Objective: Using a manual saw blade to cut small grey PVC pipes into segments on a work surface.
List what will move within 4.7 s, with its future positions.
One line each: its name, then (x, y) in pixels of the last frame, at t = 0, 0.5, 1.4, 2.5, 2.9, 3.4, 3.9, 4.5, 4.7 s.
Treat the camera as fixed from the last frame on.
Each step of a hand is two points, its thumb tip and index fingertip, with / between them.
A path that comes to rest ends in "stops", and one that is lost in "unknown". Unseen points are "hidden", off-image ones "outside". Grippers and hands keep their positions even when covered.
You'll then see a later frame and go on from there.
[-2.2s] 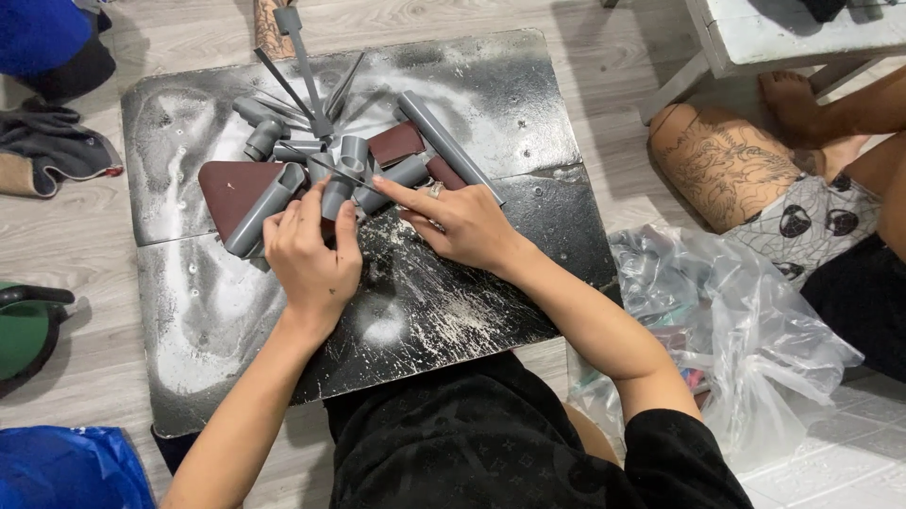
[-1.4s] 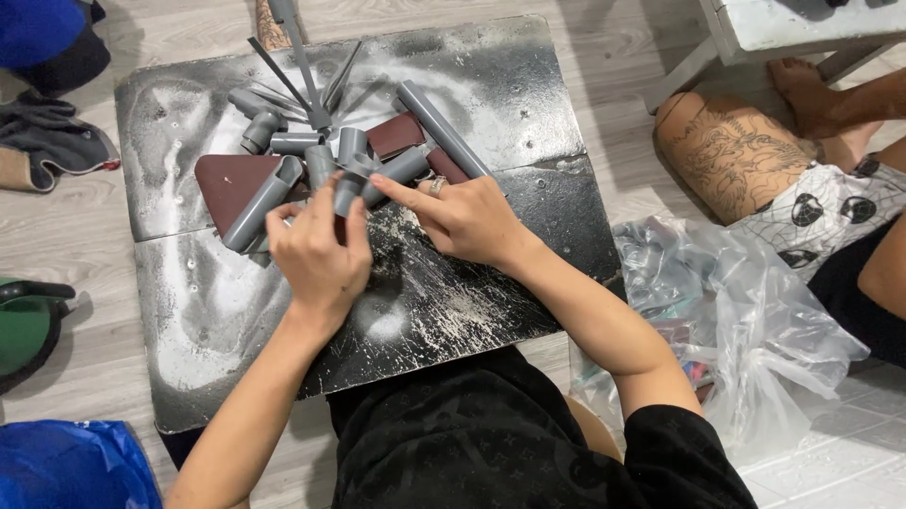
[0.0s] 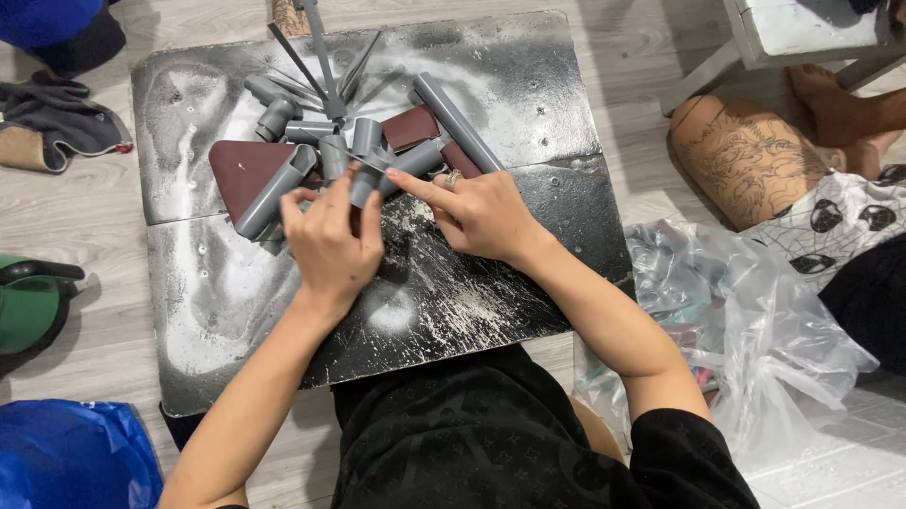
short grey PVC pipe piece: (364, 188) (385, 199) (375, 194) (382, 200) (355, 184) (332, 174) (386, 198) (348, 176) (392, 200)
left hand: (377, 191)/(360, 171) (394, 200)/(379, 178) (386, 192)/(366, 174) (394, 198)/(374, 178) (370, 184)/(348, 163) (362, 178)/(338, 156) (394, 198)/(374, 174) (370, 181)/(348, 154) (398, 198)/(381, 173)

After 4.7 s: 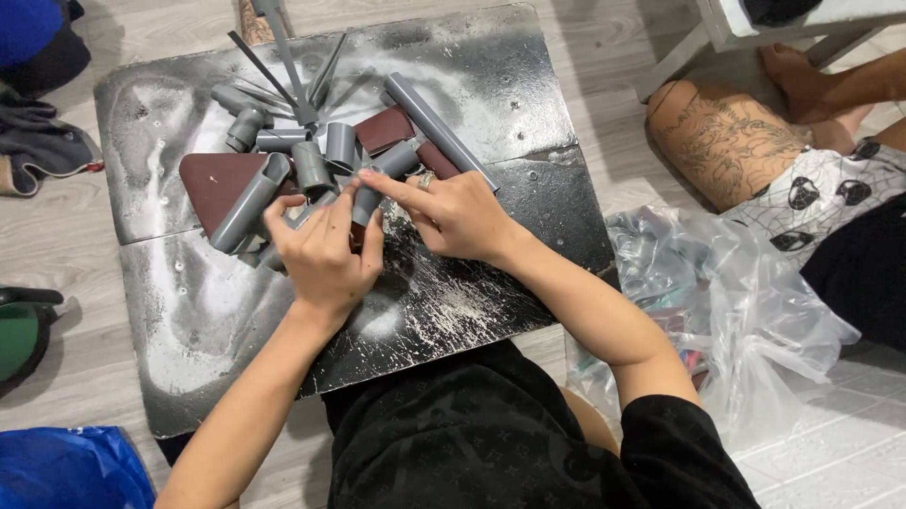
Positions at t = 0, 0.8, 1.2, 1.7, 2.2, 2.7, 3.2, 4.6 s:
short grey PVC pipe piece: (365, 204) (356, 199) (336, 187) (344, 192) (371, 203) (335, 181) (318, 179) (290, 171)
left hand: (371, 201)/(352, 177) (364, 199)/(345, 175) (349, 189)/(326, 165) (366, 193)/(347, 171) (380, 203)/(361, 184) (350, 185)/(334, 164) (333, 183)/(316, 164) (312, 173)/(293, 152)

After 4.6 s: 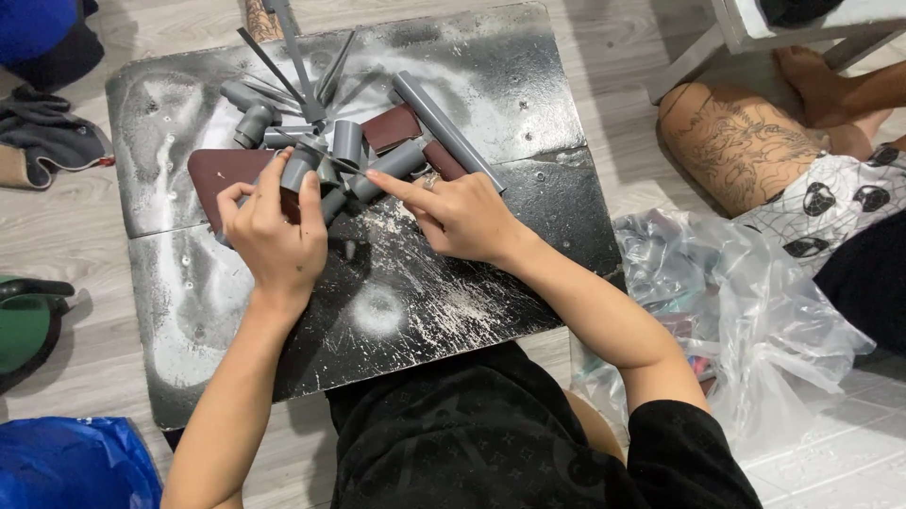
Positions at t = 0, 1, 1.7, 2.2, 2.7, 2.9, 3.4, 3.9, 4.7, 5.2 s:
short grey PVC pipe piece: (299, 171) (360, 194) stops
left hand: (320, 173)/(302, 152) (367, 192)/(346, 173) (371, 196)/(352, 172) (370, 193)/(353, 174) (371, 192)/(354, 175) (369, 191)/(354, 174) (368, 190)/(352, 168) (373, 193)/(352, 167) stops

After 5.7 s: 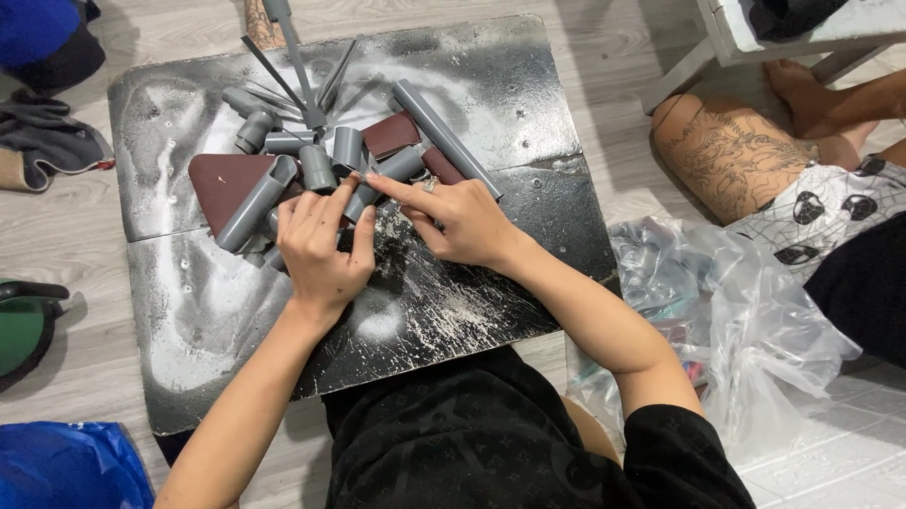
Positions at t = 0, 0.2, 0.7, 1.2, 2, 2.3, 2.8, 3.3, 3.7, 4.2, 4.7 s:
short grey PVC pipe piece: (361, 202) (360, 202) (360, 202) (357, 194) (369, 198) (362, 200) (324, 191) (331, 195) (325, 193) (363, 202) (364, 200)
left hand: (372, 202)/(356, 173) (370, 201)/(354, 174) (371, 203)/(356, 175) (366, 199)/(350, 165) (377, 202)/(361, 175) (370, 201)/(355, 179) (348, 191)/(331, 171) (353, 195)/(333, 172) (345, 192)/(328, 172) (379, 203)/(361, 177) (379, 201)/(361, 177)

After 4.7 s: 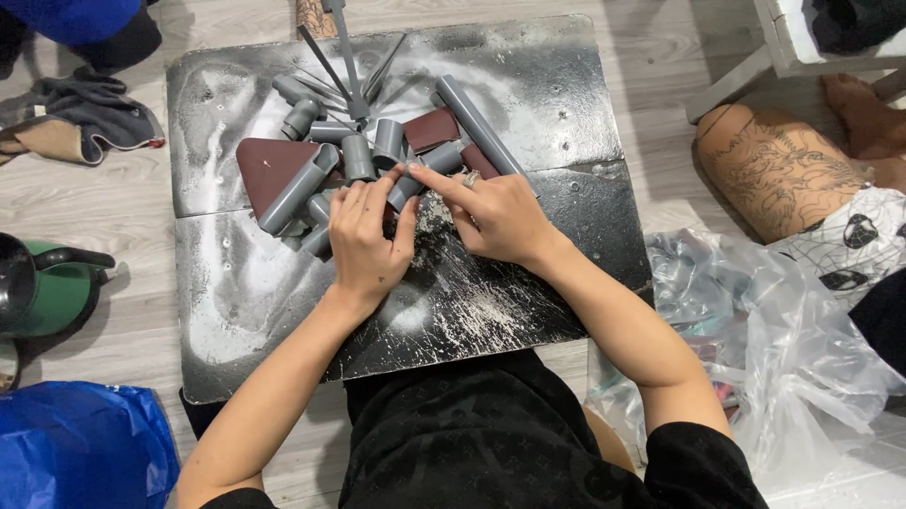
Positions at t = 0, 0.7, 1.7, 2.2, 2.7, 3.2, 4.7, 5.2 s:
short grey PVC pipe piece: (403, 191) (404, 193) (407, 190) (397, 187) (398, 181) (388, 187) (383, 188) (352, 183)
thin metal saw blade: (396, 161) (398, 166) (396, 163) (429, 132) (433, 140) (406, 166) (388, 167) (387, 172)
left hand: (419, 193)/(402, 168) (418, 197)/(402, 172) (416, 195)/(403, 172) (405, 199)/(392, 169) (407, 200)/(381, 184) (391, 194)/(386, 162) (380, 180)/(384, 174) (354, 183)/(351, 164)
right hand: (456, 195)/(410, 163) (461, 199)/(410, 166) (455, 196)/(411, 164) (474, 180)/(444, 137) (464, 188)/(444, 141) (460, 195)/(427, 177) (446, 189)/(414, 172) (445, 191)/(414, 174)

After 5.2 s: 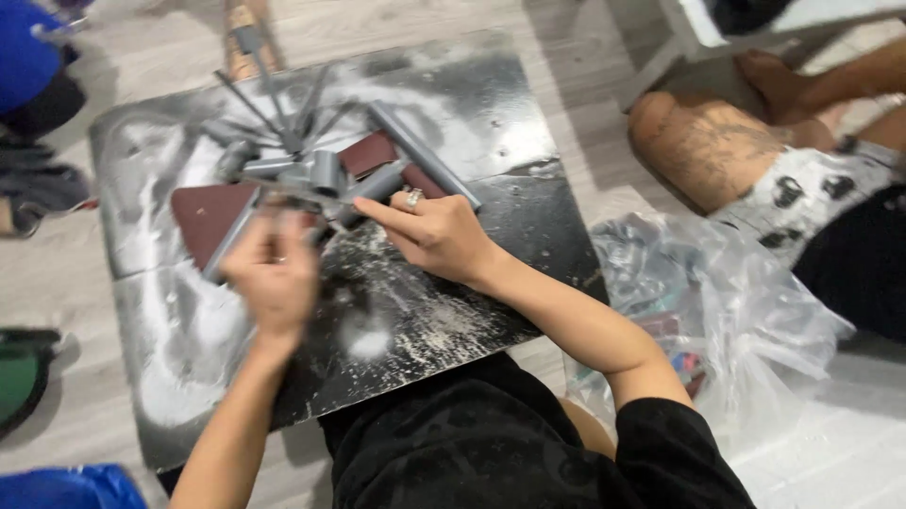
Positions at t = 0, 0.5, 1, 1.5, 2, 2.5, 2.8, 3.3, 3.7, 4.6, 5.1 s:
short grey PVC pipe piece: (294, 215) (316, 215) (344, 223) (344, 224) (333, 225) (339, 224) (340, 214) (345, 215) (348, 215) (326, 227) (332, 225)
thin metal saw blade: (328, 199) (324, 196) (339, 201) (338, 203) (334, 205) (342, 204) (341, 206) (345, 208) (347, 207) (344, 210) (354, 206)
left hand: (296, 215)/(291, 196) (319, 218)/(322, 198) (343, 225)/(341, 207) (344, 225)/(344, 205) (336, 225)/(339, 208) (333, 224)/(340, 204) (330, 222)/(334, 206) (334, 225)/(344, 211) (337, 226)/(341, 211) (330, 239)/(318, 213) (324, 246)/(322, 215)
right hand: (390, 210)/(355, 198) (383, 220)/(360, 196) (389, 213)/(358, 198) (390, 212)/(357, 199) (389, 215)/(360, 204) (390, 211)/(363, 202) (395, 212)/(362, 202) (401, 216)/(372, 206) (401, 212)/(373, 205) (395, 219)/(377, 203) (399, 215)/(383, 200)

